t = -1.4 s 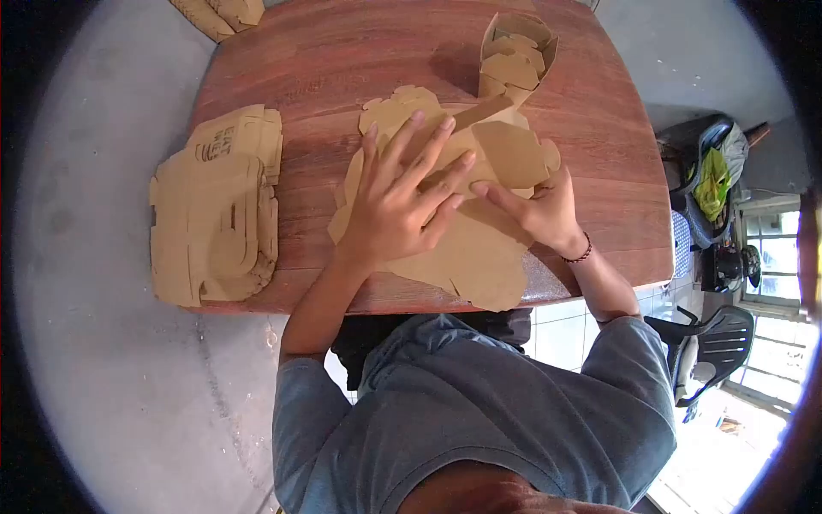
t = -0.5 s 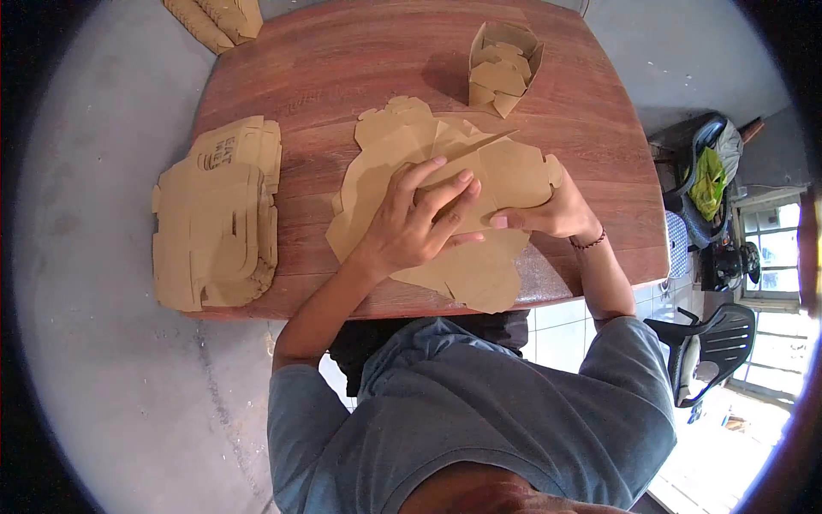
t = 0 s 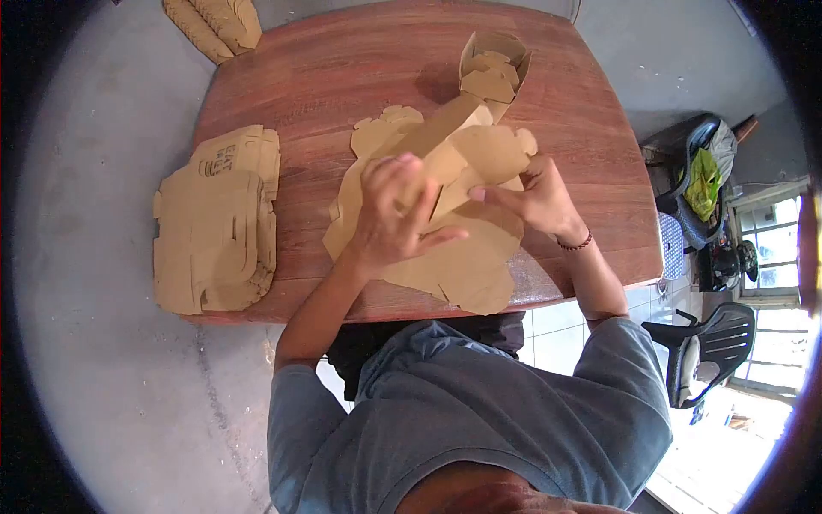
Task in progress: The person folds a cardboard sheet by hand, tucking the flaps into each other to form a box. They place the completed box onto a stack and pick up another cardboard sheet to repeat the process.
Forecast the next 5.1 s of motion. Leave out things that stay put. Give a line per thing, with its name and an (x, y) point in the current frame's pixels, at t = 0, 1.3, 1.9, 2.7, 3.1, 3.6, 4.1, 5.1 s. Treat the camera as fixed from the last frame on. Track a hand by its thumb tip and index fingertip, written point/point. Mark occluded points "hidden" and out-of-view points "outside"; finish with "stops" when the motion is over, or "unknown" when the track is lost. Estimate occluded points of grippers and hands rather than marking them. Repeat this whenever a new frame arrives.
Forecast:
brown cardboard takeout box: (460, 161) (507, 55) (501, 54) stops
left hand: (461, 225)/(451, 183) (486, 92)/(480, 83) (489, 91)/(485, 83) (469, 21)/(475, 19) (469, 26)/(476, 22) (478, 29)/(483, 22) (475, 25)/(480, 18) (399, 114)/(394, 104)
right hand: (474, 198)/(473, 180) (538, 58)/(538, 52) (524, 77)/(517, 68) (532, 39)/(519, 18) (538, 42)/(516, 23) (542, 50)/(520, 29) (543, 49)/(522, 26) (645, 38)/(641, 30)

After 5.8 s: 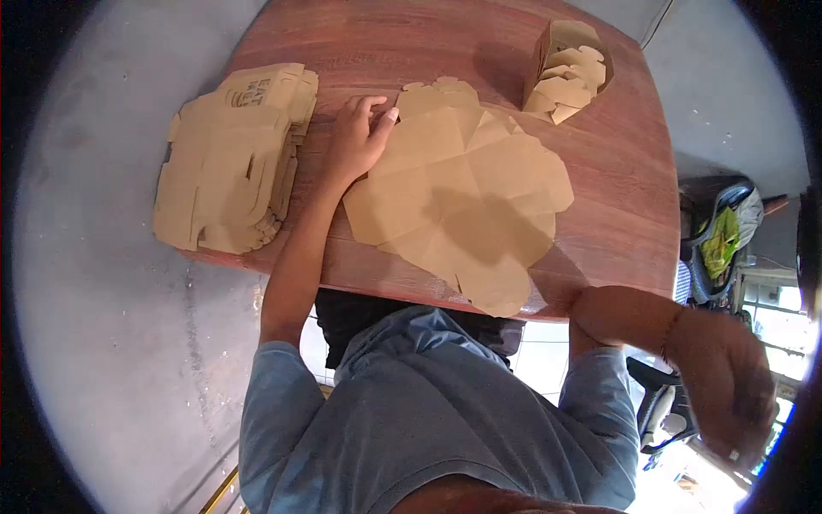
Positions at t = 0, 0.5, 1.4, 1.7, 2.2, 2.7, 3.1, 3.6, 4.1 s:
brown cardboard takeout box blank: (456, 190) (452, 188) (448, 188) (414, 139) (433, 133) (426, 128) (427, 118) (425, 123) (424, 141)
left hand: (395, 112)/(382, 99) (411, 140)/(390, 127) (391, 160)/(402, 133) (326, 104)/(319, 99) (376, 125)/(355, 101) (358, 128)/(342, 90) (356, 117)/(338, 78) (363, 118)/(343, 79) (382, 122)/(370, 84)
right hand: (769, 397)/(766, 397) (513, 122)/(497, 126) (515, 134)/(500, 124) (530, 144)/(505, 131) (494, 144)/(506, 117) (524, 142)/(512, 147) (519, 145)/(500, 129) (533, 143)/(518, 123) (502, 165)/(494, 153)

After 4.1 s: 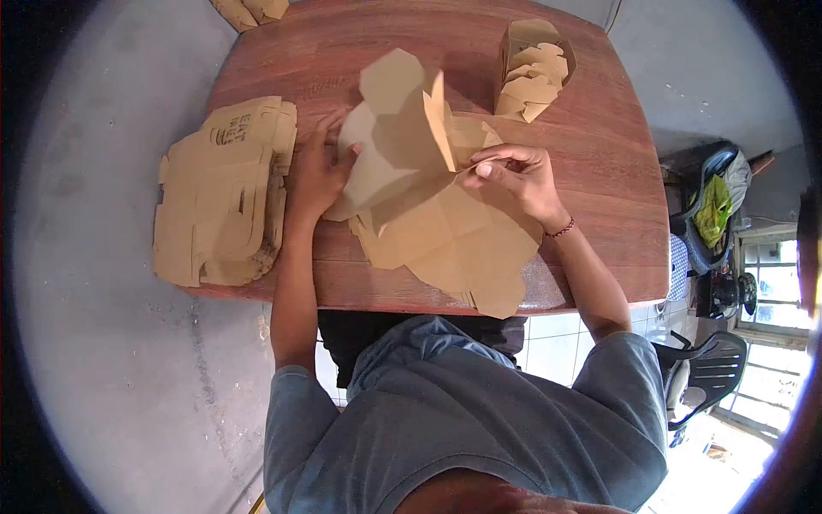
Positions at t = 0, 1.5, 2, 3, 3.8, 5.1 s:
brown cardboard takeout box blank: (405, 157) (417, 172) (415, 176) (416, 178) (415, 173) (417, 153)
left hand: (361, 144)/(345, 109) (399, 194)/(408, 159) (383, 169)/(400, 145) (397, 179)/(405, 147) (399, 183)/(405, 139) (448, 226)/(440, 182)
right hand: (478, 169)/(470, 159) (442, 215)/(437, 164) (446, 218)/(434, 174) (449, 220)/(441, 183) (450, 206)/(443, 169) (459, 189)/(451, 172)

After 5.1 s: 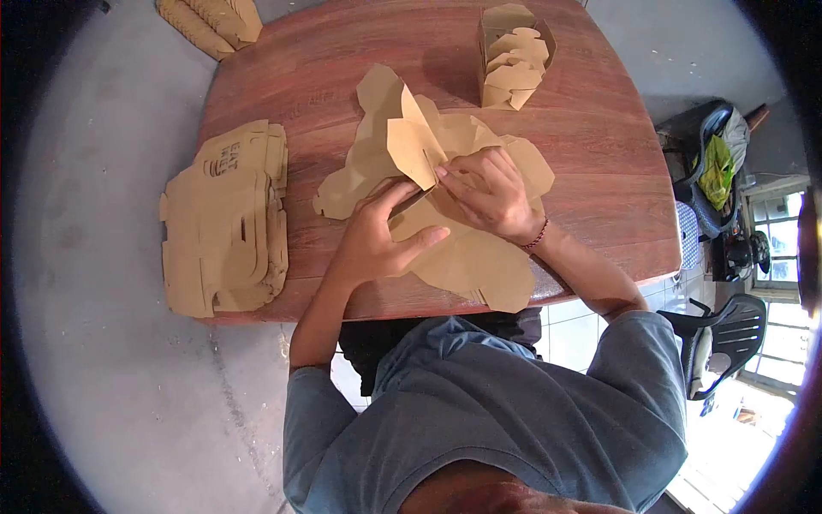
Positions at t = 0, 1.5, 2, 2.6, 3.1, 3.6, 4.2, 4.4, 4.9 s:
brown cardboard takeout box blank: (405, 161) (415, 182) (413, 191) (408, 177) (411, 171) (403, 173) (409, 164) (423, 152) (423, 149)
left hand: (445, 230)/(433, 186) (399, 221)/(398, 209) (400, 229)/(397, 221) (389, 212)/(377, 198) (395, 214)/(398, 193) (400, 218)/(395, 208) (407, 216)/(401, 212) (406, 209)/(399, 211) (407, 200)/(402, 203)
right hand: (453, 190)/(441, 174) (451, 198)/(443, 144) (448, 204)/(436, 180) (444, 204)/(448, 189) (441, 205)/(436, 188) (439, 211)/(446, 196) (448, 212)/(454, 203) (452, 208)/(457, 204) (461, 194)/(447, 155)

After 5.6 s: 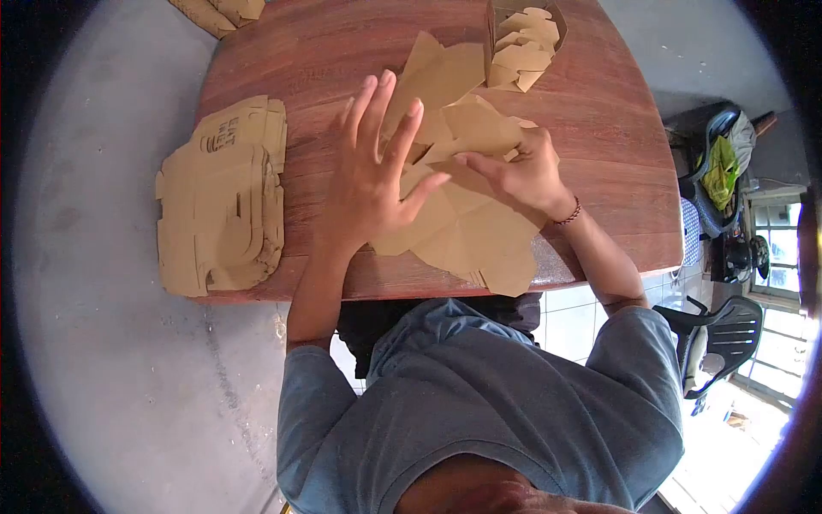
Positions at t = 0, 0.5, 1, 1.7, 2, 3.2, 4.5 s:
brown cardboard takeout box blank: (443, 118) (456, 122) (456, 127) (462, 131) (463, 131) (460, 125) (475, 155)
left hand: (442, 171)/(444, 113) (452, 190)/(462, 159) (454, 187)/(459, 152) (457, 195)/(457, 179) (459, 196)/(459, 179) (453, 192)/(454, 178) (480, 233)/(489, 203)
right hand: (462, 162)/(462, 135) (482, 164)/(477, 137) (477, 162)/(473, 141) (480, 166)/(477, 139) (482, 161)/(478, 127) (483, 154)/(478, 122) (521, 156)/(484, 142)

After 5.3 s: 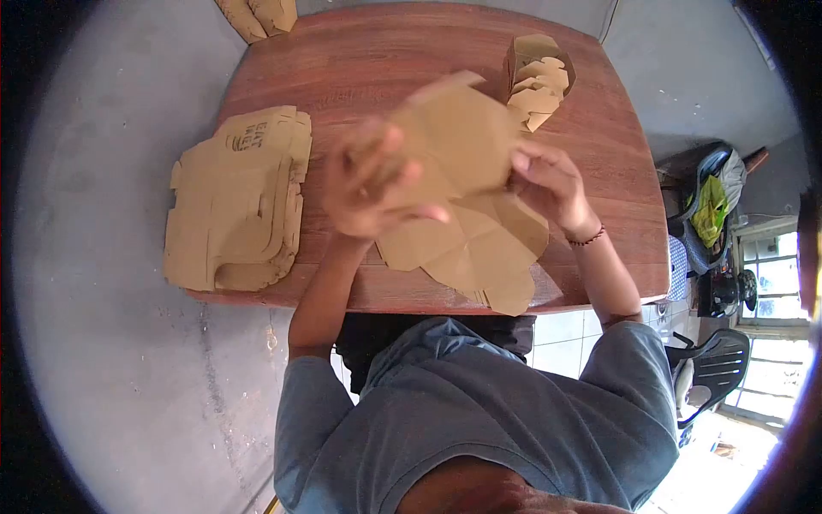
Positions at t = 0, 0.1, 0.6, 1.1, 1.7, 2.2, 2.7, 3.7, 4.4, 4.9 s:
brown cardboard takeout box blank: (450, 144) (399, 119) (376, 143) (396, 116) (413, 114) (400, 119) (409, 124) (402, 101) (401, 97) (414, 96)
left hand: (439, 213)/(420, 161) (402, 196)/(365, 135) (258, 134)/(301, 100) (314, 132)/(350, 103) (391, 137)/(365, 95) (385, 133)/(361, 112) (396, 137)/(373, 114) (404, 138)/(391, 132) (405, 137)/(388, 126) (405, 142)/(390, 139)
right hand: (528, 155)/(483, 144) (533, 141)/(486, 124) (494, 161)/(446, 87) (455, 134)/(457, 114) (465, 123)/(464, 107) (457, 165)/(434, 84) (453, 150)/(448, 127) (433, 131)/(442, 118) (434, 131)/(442, 120) (461, 139)/(445, 91)

